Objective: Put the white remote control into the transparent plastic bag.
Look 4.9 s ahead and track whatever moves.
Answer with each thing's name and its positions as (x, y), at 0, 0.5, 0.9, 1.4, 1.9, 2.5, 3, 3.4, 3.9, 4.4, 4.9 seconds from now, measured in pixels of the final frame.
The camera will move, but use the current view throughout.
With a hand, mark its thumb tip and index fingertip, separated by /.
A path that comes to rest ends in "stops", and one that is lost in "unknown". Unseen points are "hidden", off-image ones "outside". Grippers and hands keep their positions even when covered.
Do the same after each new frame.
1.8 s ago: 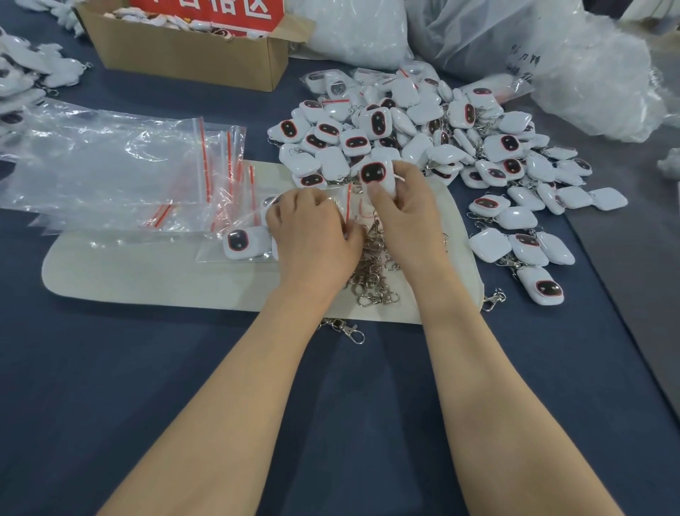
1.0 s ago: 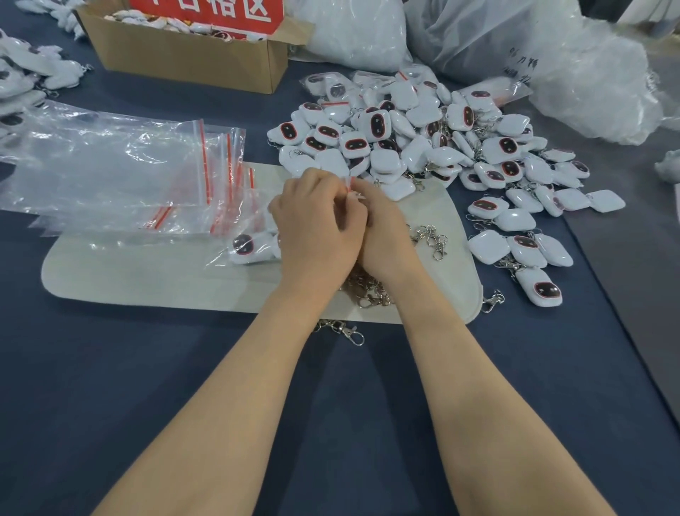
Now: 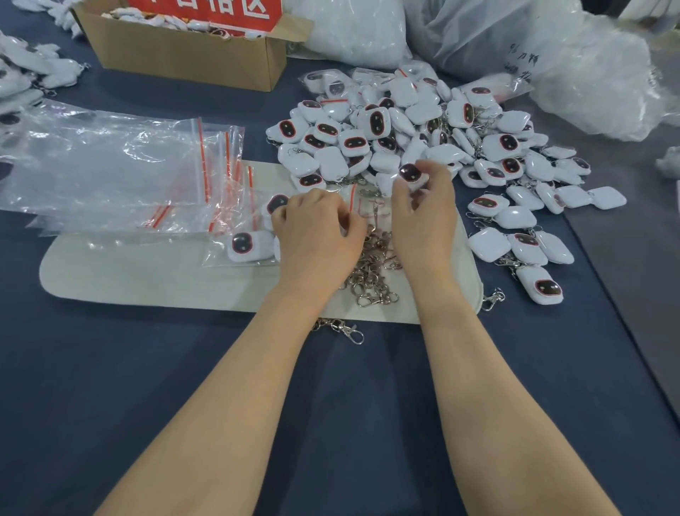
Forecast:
white remote control: (412, 177) (398, 190) (387, 186) (375, 190) (378, 167) (379, 182) hidden hidden hidden hidden hidden
white remote control: (489, 244) (489, 244) (489, 244) (489, 244) (489, 244) (489, 244) (489, 244) (491, 237) (490, 233) (469, 192) (397, 189)
left hand: (351, 208)/(346, 224) (353, 207)/(345, 224) (353, 208)/(344, 225) (352, 207)/(345, 224) (354, 207)/(346, 223) (344, 188)/(344, 203) (348, 191)/(348, 202) (359, 203)/(354, 215) stops
right hand: (403, 179)/(415, 161) (389, 181)/(385, 176) (391, 180)/(375, 174) (370, 201)/(370, 171) (367, 170)/(391, 148) (376, 176)/(399, 179) (361, 204)/(343, 190) (423, 206)/(434, 185) (443, 216)/(445, 185) (463, 199)/(475, 170) (393, 183)/(403, 180)

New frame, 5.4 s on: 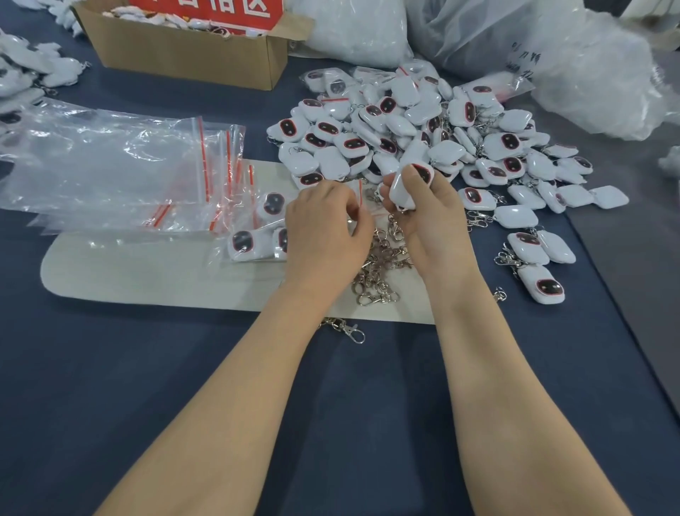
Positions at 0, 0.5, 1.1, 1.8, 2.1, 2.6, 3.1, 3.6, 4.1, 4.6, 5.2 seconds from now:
white remote control: (410, 185) (392, 186) (391, 163) hidden hidden hidden hidden hidden hidden hidden hidden
white remote control: (400, 189) (400, 189) (400, 189) (400, 189) (400, 189) (387, 197) (400, 180) (413, 178) (391, 186) (395, 189) (392, 185)
left hand: (361, 201)/(356, 214) (362, 200)/(354, 212) (361, 200)/(354, 211) (352, 189)/(352, 197) (355, 190)/(355, 196) (361, 202)/(357, 211) (363, 203)/(362, 213) stops
right hand: (404, 171)/(397, 173) (399, 173)/(377, 173) (382, 167)/(379, 161) (358, 187)/(355, 180) (346, 209)/(332, 203) (387, 209)/(403, 180) (423, 165)/(407, 185) (418, 166)/(409, 164) (392, 176)/(377, 179) (395, 177)/(385, 176) (398, 177)/(385, 168)

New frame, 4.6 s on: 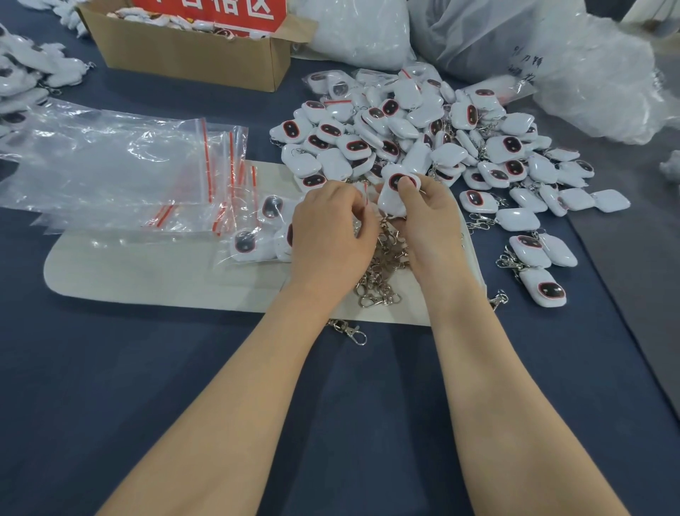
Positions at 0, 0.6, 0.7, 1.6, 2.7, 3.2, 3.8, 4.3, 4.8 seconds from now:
white remote control: (398, 191) (395, 187) (396, 189) (396, 185) (369, 189) hidden hidden hidden hidden
left hand: (366, 204)/(363, 216) (366, 205)/(363, 218) (365, 205)/(362, 216) (364, 201)/(363, 212) (358, 193)/(358, 204) (361, 190)/(359, 201) (367, 195)/(364, 206) stops
right hand: (398, 180)/(388, 178) (401, 180)/(388, 170) (403, 180)/(388, 171) (387, 187)/(388, 181) (363, 190)/(378, 189) (357, 220)/(336, 209) (431, 204)/(443, 195) (426, 206)/(466, 200) (438, 197)/(484, 193)

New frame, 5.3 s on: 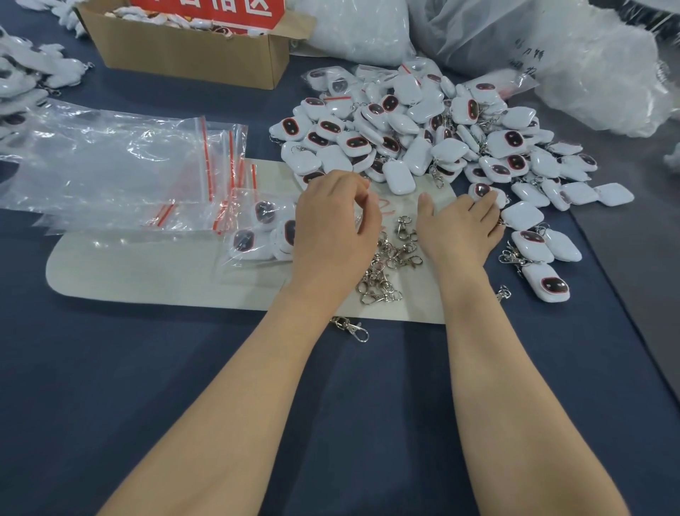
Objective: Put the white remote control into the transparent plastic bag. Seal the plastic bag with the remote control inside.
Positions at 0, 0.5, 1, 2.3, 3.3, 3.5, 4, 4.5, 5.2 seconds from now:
white remote control: (488, 195) (471, 190) (459, 183) (421, 171) (412, 176) (410, 174) (415, 156) (352, 179) hidden
left hand: (369, 194)/(368, 207) (369, 195)/(367, 207) (369, 194)/(368, 206) (370, 196)/(368, 207) (372, 196)/(370, 208) (372, 195)/(368, 209) (368, 211)/(357, 222) (350, 176)/(349, 186) (376, 186)/(371, 198)
right hand: (429, 195)/(473, 198) (441, 190)/(456, 190) (429, 200)/(449, 183) (413, 179)/(418, 162) (416, 169)/(399, 168) (405, 175)/(395, 164) (407, 165)/(409, 169) (349, 189)/(348, 202) (361, 187)/(354, 182)

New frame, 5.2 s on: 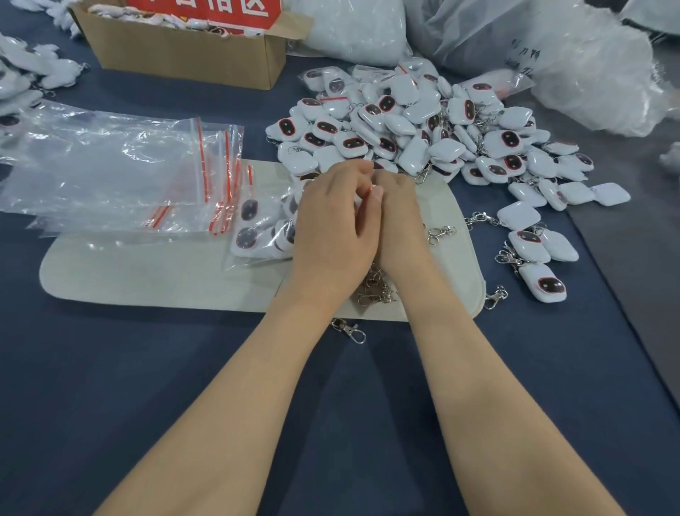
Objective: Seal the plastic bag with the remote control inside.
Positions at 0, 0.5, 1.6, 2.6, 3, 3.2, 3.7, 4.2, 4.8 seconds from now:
transparent zip bag with red seal: (294, 218) (336, 202) (381, 195) (356, 181) (361, 190) (363, 188) (375, 191) (366, 207) (383, 186)
left hand: (372, 187)/(368, 199) (275, 169)/(279, 154) (347, 193)/(354, 195) (337, 169)/(355, 174) (355, 196)/(355, 188) (355, 188)/(358, 184) (341, 170)/(354, 178) (356, 181)/(351, 192) (365, 213)/(368, 201)
right hand: (358, 188)/(351, 183) (347, 172)/(360, 163) (430, 199)/(428, 163) (401, 164)/(391, 143) (397, 160)/(391, 145) (394, 168)/(392, 152) (405, 168)/(405, 152) (393, 176)/(390, 153) (420, 167)/(420, 151)

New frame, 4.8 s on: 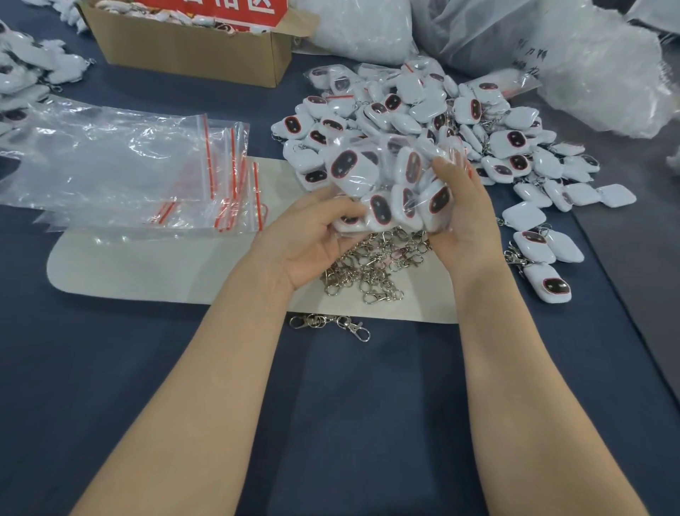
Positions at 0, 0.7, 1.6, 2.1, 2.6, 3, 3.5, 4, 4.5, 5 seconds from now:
transparent zip bag with red seal: (388, 184) (380, 187) (371, 215) (369, 216) (367, 217) (376, 245) (360, 275) (361, 276) (360, 273) (349, 259)
left hand: (370, 211)/(373, 199) (388, 208)/(332, 162) (366, 189)/(312, 136) (353, 186)/(327, 156) (336, 178)/(320, 159) (370, 165)/(379, 195) (347, 185)/(353, 195) (343, 187)/(348, 196) (351, 192)/(356, 200) (341, 175)/(349, 183)
right hand: (425, 166)/(425, 150) (405, 171)/(410, 153) (390, 185)/(392, 149) (393, 165)/(385, 161) (384, 212)/(378, 161) (398, 172)/(382, 180) (363, 188)/(359, 210) (359, 193)/(362, 206) (359, 192)/(361, 206) (350, 178)/(348, 192)

